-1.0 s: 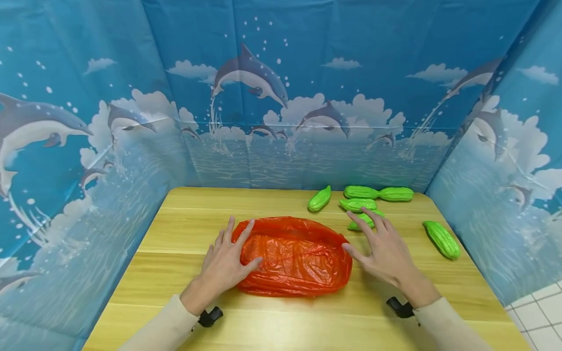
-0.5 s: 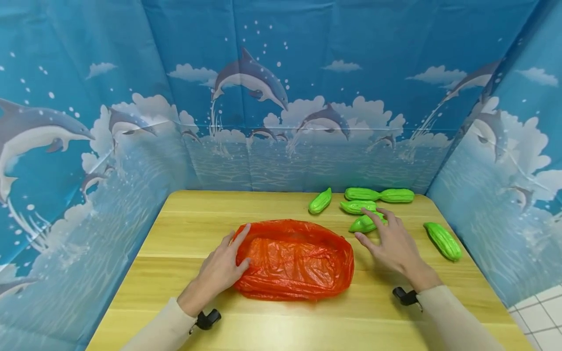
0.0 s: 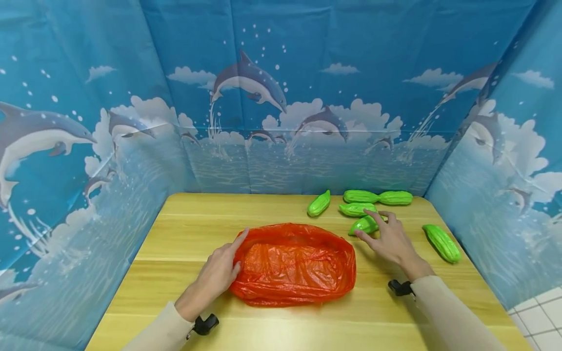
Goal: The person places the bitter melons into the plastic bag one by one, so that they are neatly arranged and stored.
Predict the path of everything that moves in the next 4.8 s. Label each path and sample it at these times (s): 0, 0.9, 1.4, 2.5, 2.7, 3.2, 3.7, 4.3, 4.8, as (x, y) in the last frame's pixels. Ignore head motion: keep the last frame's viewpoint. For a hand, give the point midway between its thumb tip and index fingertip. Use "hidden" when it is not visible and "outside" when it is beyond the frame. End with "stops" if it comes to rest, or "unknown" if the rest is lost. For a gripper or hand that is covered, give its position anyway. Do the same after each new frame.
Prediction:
green bitter melon: (365, 225) (373, 232) (372, 233) (358, 223) (355, 223) (339, 223) (323, 231) (305, 241) (292, 250)
right hand: (369, 220) (374, 227) (374, 224) (361, 214) (358, 213) (341, 214) (323, 220) (306, 229) (293, 239)

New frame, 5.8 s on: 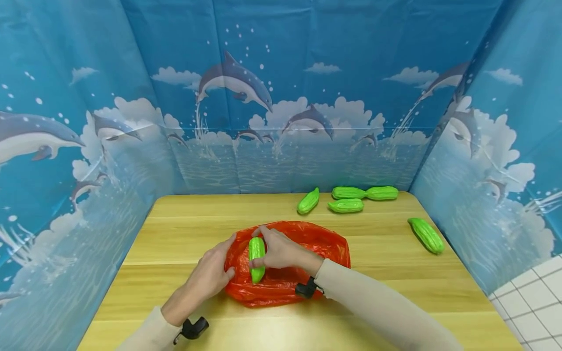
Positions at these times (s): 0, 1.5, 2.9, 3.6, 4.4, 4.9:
green bitter melon: (257, 259) (245, 260) stops
right hand: (260, 250) (266, 241) (303, 206) (315, 205) stops

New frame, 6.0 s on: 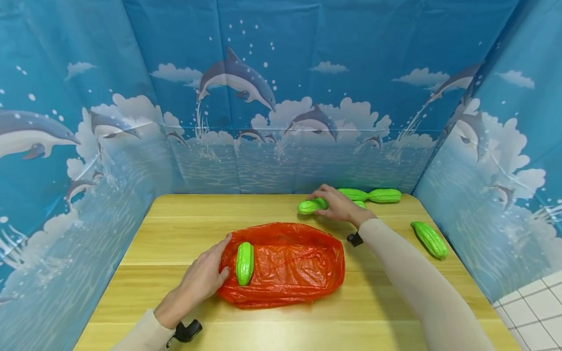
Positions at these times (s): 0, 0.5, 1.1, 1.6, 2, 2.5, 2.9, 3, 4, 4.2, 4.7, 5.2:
green bitter melon: (313, 206) (313, 205) (314, 202) (314, 201) (314, 201) (310, 205) (305, 210) (304, 210) (292, 227) (291, 229) (286, 239) (283, 243)
right hand: (319, 207) (318, 206) (319, 204) (320, 201) (319, 202) (315, 205) (310, 209) (309, 210) (299, 224) (296, 226) (291, 231) (285, 230)

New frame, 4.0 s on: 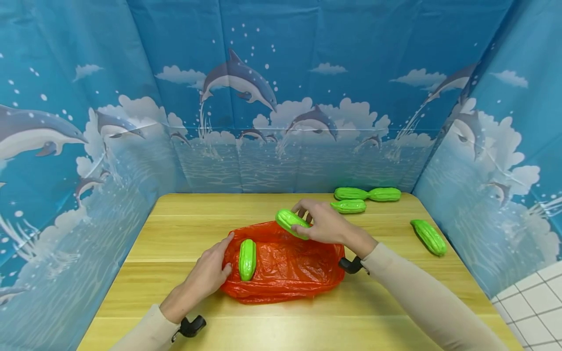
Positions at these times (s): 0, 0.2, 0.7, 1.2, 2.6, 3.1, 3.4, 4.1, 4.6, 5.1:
green bitter melon: (293, 224) (292, 226) (287, 236) (284, 240) (271, 257) stops
right hand: (300, 221) (297, 223) (292, 228) (286, 227) (279, 245) (279, 245) (285, 240) (317, 210) (343, 200) (353, 202)

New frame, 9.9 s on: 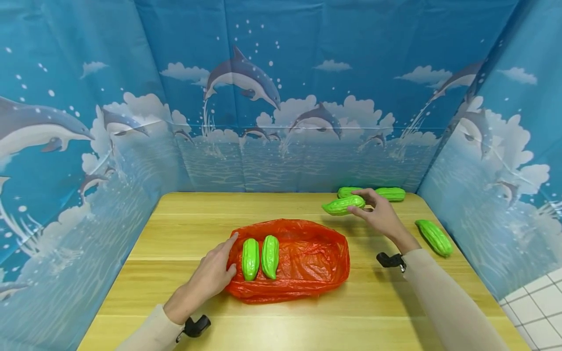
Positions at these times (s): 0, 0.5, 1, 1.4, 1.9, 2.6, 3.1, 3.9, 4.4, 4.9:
green bitter melon: (344, 205) (343, 204) (341, 204) (340, 204) (335, 205) (328, 212) (321, 222) (312, 232) (307, 238) (301, 244)
right hand: (359, 200) (359, 199) (357, 196) (354, 193) (349, 193) (338, 198) (328, 206) (319, 213) (313, 220) (306, 226)

